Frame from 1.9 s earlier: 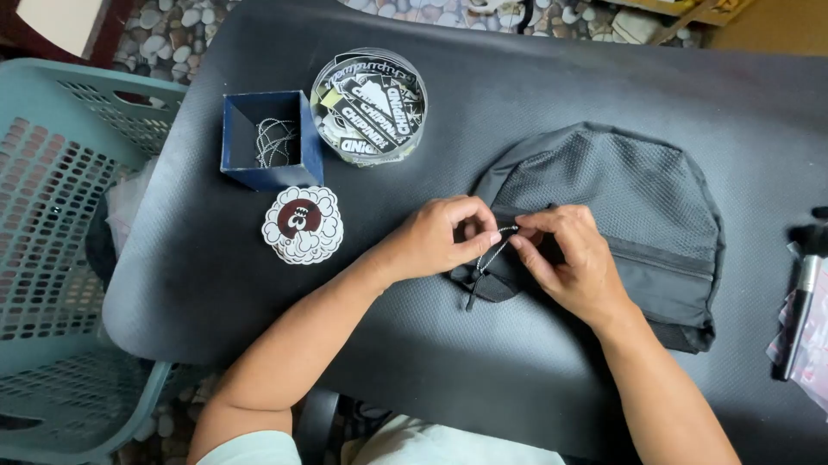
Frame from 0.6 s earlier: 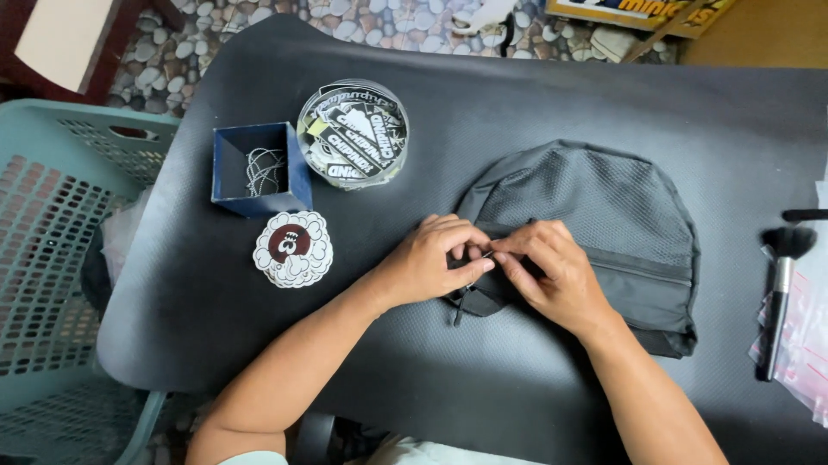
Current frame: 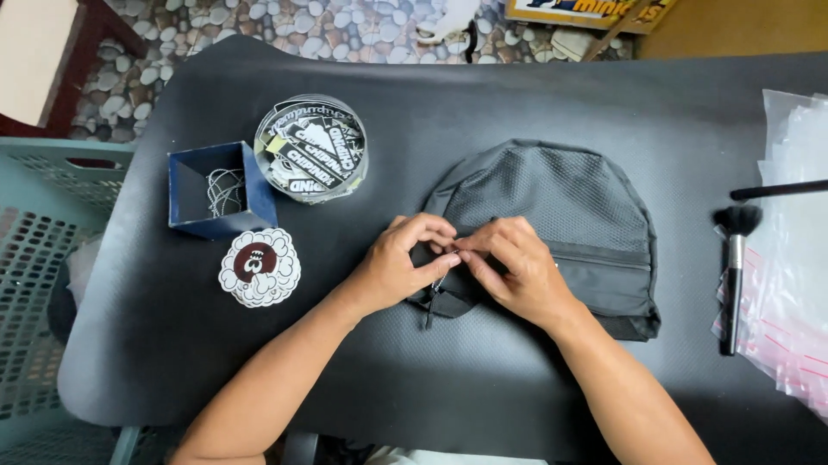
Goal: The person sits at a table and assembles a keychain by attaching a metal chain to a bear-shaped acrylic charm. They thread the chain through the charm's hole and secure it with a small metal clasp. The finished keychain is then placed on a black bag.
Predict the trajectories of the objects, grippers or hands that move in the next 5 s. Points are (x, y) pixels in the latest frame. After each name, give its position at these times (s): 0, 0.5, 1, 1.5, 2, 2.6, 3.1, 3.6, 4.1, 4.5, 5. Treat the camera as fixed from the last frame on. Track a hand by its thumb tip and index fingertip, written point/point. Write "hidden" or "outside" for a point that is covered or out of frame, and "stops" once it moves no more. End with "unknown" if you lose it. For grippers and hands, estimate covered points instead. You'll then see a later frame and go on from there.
skull-and-crossbones tag: (256, 262) (256, 262) (256, 262) (256, 262) (256, 262) (256, 262) (248, 267) (331, 257) (499, 174) (472, 196) (449, 172)
left hand: (455, 262)/(454, 232) (457, 264)/(454, 254) (455, 265)/(452, 255) (452, 258)/(448, 251) (442, 242)/(439, 237) (304, 278)/(284, 251) (276, 292)/(232, 266) (366, 300)/(296, 243) (434, 189)/(435, 189) (442, 198)/(443, 203) (426, 191)/(424, 195)
right hand: (459, 253)/(459, 248) (459, 256)/(461, 254) (458, 254)/(458, 252) (456, 253)/(457, 249) (454, 252)/(453, 245) (469, 249)/(464, 237) (481, 243)/(477, 239) (464, 251)/(460, 226) (513, 184)/(529, 142) (483, 208)/(495, 169) (463, 264)/(464, 253)

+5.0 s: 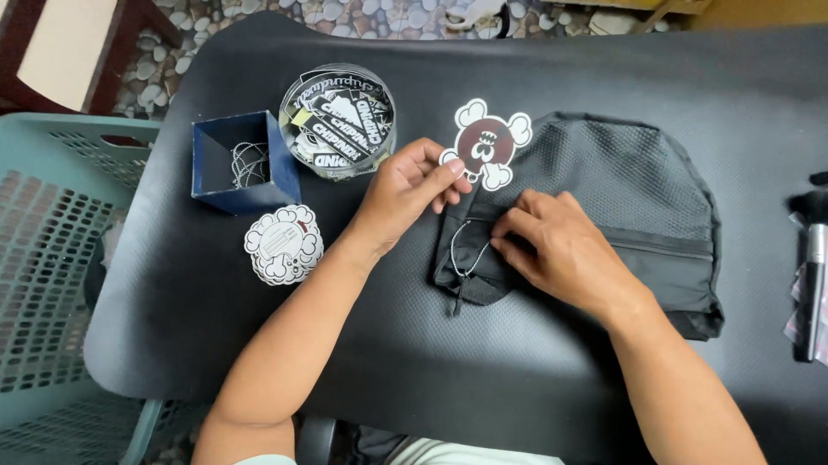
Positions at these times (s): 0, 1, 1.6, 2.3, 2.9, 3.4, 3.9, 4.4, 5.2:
skull-and-crossbones tag: (486, 145) (490, 177) (492, 191) (489, 197) (483, 193) (488, 199) (490, 202) (492, 198) (484, 203)
left hand: (461, 166)/(458, 171) (466, 196)/(458, 191) (469, 204)/(461, 199) (469, 207)/(458, 207) (462, 201)/(459, 162) (464, 205)/(464, 187) (468, 208)/(469, 190) (472, 210)/(474, 198) (481, 230)/(485, 212)
right hand: (498, 248)/(500, 237) (479, 238)/(495, 216) (473, 233)/(492, 205) (470, 230)/(489, 205) (466, 229)/(475, 217) (474, 228)/(477, 223) (476, 225)/(482, 222) stops

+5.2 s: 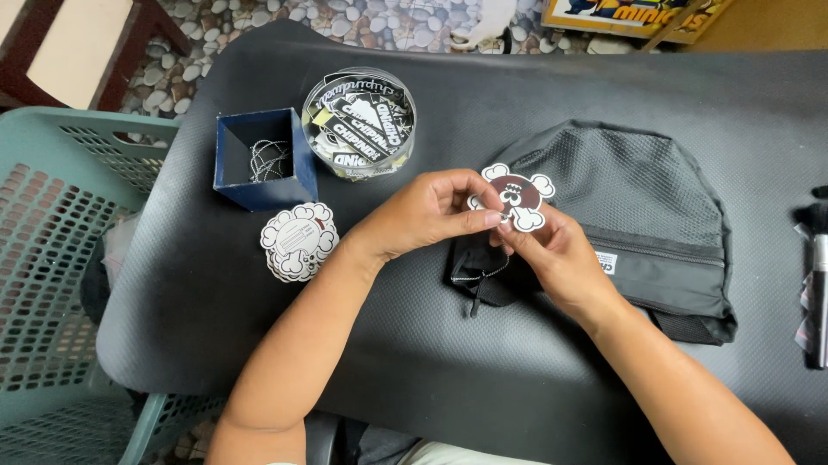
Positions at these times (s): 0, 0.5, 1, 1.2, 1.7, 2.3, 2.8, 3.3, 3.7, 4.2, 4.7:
skull-and-crossbones tag: (512, 196) (509, 195) (509, 198) (512, 194) (496, 211) (491, 209) (496, 210) (498, 219) (502, 244) (496, 242) (496, 243)
metal ball chain: (499, 266) (498, 266) (499, 267) (501, 263) (483, 267) (483, 268) (481, 274) (487, 271) (503, 236) (491, 237) (493, 237)
left hand: (506, 225)/(508, 208) (497, 224)/(507, 210) (496, 219)/(501, 209) (495, 214)/(494, 208) (488, 228)/(492, 217) (495, 215)/(496, 196) (451, 293)/(459, 280) (463, 262)/(459, 260) (505, 218)/(505, 202) (492, 218)/(488, 192) (494, 222)/(493, 197)
right hand: (495, 217)/(499, 225) (492, 220)/(494, 223) (489, 224)/(493, 224) (532, 222)/(529, 202) (486, 241)/(496, 212) (487, 233)/(500, 232) (492, 240)/(501, 236) (498, 239)/(508, 236) (509, 233)/(520, 235) (502, 229)/(503, 213) (504, 234)/(509, 200)

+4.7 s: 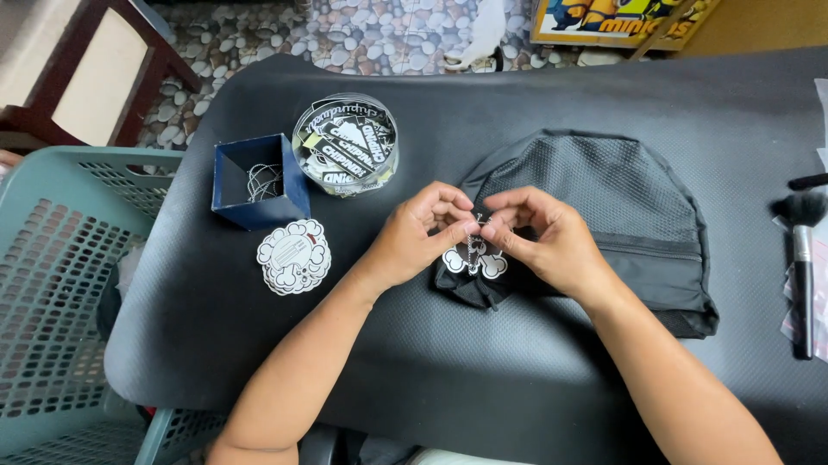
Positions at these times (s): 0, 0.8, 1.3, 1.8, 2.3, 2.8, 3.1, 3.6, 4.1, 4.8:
metal ball chain: (472, 243) (472, 247) (478, 247) (482, 242) (475, 249) (488, 239) (490, 243) (483, 245) (476, 250) (469, 257)
left hand: (471, 228)/(470, 205) (474, 233)/(469, 208) (484, 246)/(478, 223) (487, 243)/(488, 234) (485, 245)/(488, 234) (483, 257)/(486, 240) (477, 266)/(477, 255) (472, 262)/(471, 259) (469, 258)/(468, 258) (472, 259)/(466, 251)
right hand: (483, 239)/(486, 207) (474, 244)/(476, 227) (478, 237)/(482, 226) (485, 223)/(481, 223) (489, 240)/(476, 226) (499, 231)/(504, 223) (507, 236)/(507, 236) (496, 239)/(493, 238) (483, 253)/(482, 245) (471, 266)/(475, 266)

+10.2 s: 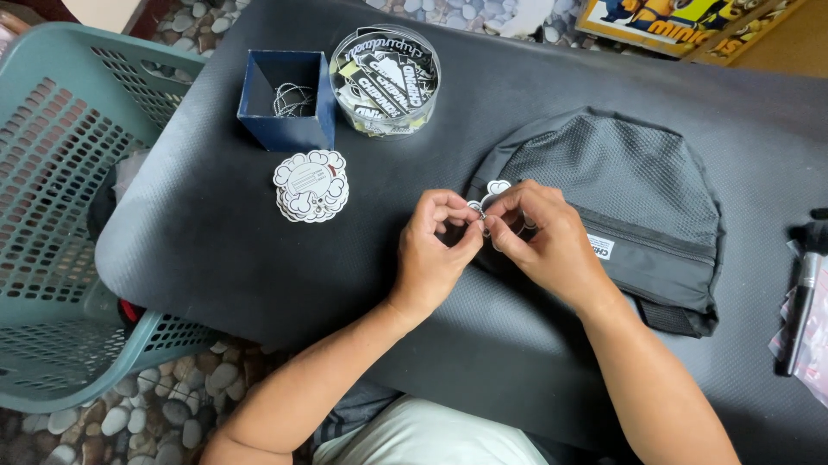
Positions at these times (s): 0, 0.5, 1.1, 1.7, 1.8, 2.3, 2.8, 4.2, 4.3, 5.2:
skull-and-crossbones tag: (501, 211) (501, 216) (504, 218) (501, 220) (501, 221) (504, 221) (510, 222) stops
metal ball chain: (484, 220) (487, 223) (487, 221) (495, 219) (496, 219) (491, 220) (495, 215) (504, 214) stops
left hand: (479, 227)/(462, 209) (486, 233)/(470, 201) (485, 230)/(469, 202) (488, 232)/(475, 205) (487, 232)/(475, 206) (495, 231)/(486, 208) (486, 216)/(484, 213) (497, 200)/(498, 198) (492, 192)/(492, 196) (502, 203)/(504, 202)
right hand: (482, 220)/(491, 220) (492, 221)/(490, 217) (489, 220)/(487, 217) (505, 209)/(495, 194) (511, 204)/(500, 186) (497, 219)/(496, 213) (503, 212)/(500, 208) (512, 202)/(517, 196) (516, 204)/(521, 197) (501, 231)/(507, 221)

